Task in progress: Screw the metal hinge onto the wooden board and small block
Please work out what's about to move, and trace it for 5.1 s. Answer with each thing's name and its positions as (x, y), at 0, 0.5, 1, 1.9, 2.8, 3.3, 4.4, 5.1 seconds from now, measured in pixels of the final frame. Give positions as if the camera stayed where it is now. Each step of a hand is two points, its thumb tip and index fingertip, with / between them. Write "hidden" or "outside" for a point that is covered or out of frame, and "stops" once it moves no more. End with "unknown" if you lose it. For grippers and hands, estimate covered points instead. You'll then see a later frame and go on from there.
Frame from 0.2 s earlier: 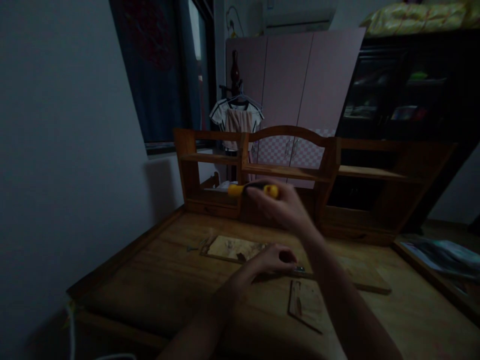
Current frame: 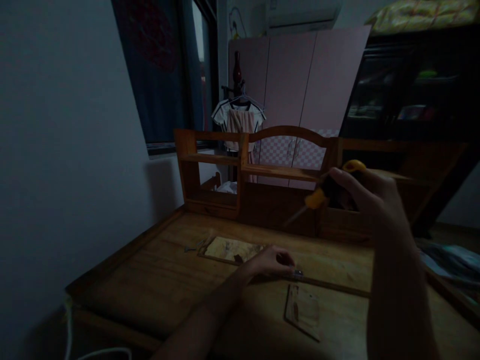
yellow and black screwdriver: (324, 193) (313, 229) (310, 232) (307, 233) stops
right hand: (331, 176)/(333, 186) (313, 215)/(322, 223) (308, 216)/(318, 223) (305, 221)/(299, 218) (302, 220)/(298, 216) (299, 217)/(302, 212) stops

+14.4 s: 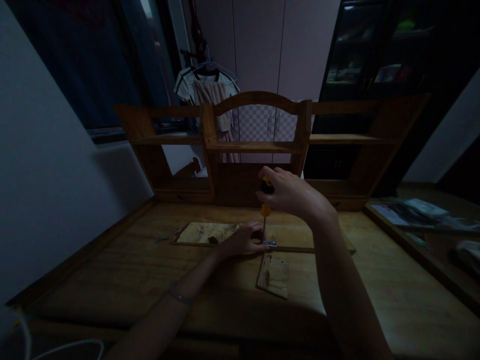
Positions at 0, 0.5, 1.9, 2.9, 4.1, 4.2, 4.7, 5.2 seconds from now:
left hand: (270, 249)/(264, 238) (271, 249)/(263, 239) (267, 255)/(266, 232) (263, 252)/(262, 225) stops

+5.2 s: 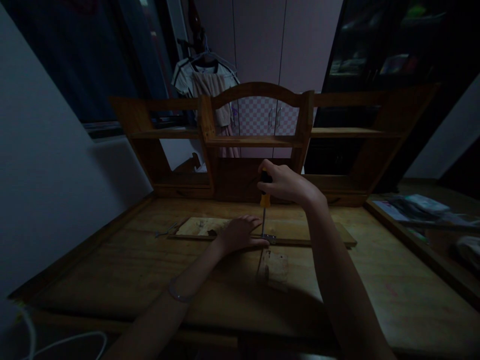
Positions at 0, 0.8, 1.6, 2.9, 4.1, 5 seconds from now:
yellow and black screwdriver: (265, 197) (265, 197) (264, 198) (266, 197) (290, 182) (297, 180)
small metal screw: hidden hidden hidden hidden (159, 236) (218, 215)
left hand: (267, 246)/(263, 223) (273, 244)/(263, 223) (271, 249)/(264, 221) (271, 250)/(265, 222) (231, 206)/(235, 200) (153, 223)/(150, 224)
right hand: (261, 183)/(261, 173) (261, 184)/(261, 174) (258, 184)/(259, 174) (261, 183)/(263, 174) (294, 162)/(293, 153) (300, 163)/(297, 150)

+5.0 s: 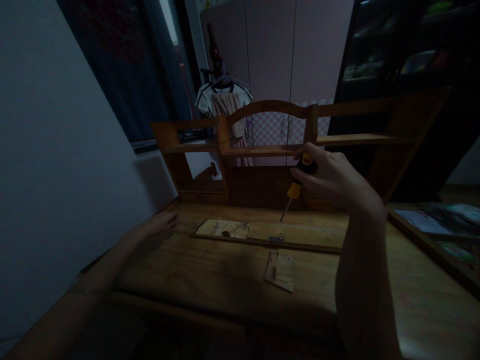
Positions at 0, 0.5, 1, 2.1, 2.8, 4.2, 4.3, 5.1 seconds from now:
yellow and black screwdriver: (295, 186) (291, 188) (286, 190) (293, 190) (295, 190) (298, 190) (298, 191) (291, 196)
small metal screw: (231, 217) (258, 208) (262, 201) hidden (276, 223) (280, 231) (281, 231) (284, 235)
left hand: (178, 223)/(175, 224) (253, 206)/(251, 206) (258, 207)/(260, 202) (272, 225)/(275, 224) (272, 222)/(274, 223) (278, 229)/(281, 228) (279, 231)/(282, 230) (286, 240)/(287, 232)
right hand: (297, 171)/(295, 160) (292, 173)/(290, 163) (286, 175)/(285, 168) (293, 174)/(295, 168) (295, 175)/(296, 168) (298, 174)/(299, 166) (298, 174)/(299, 168) (288, 183)/(290, 176)

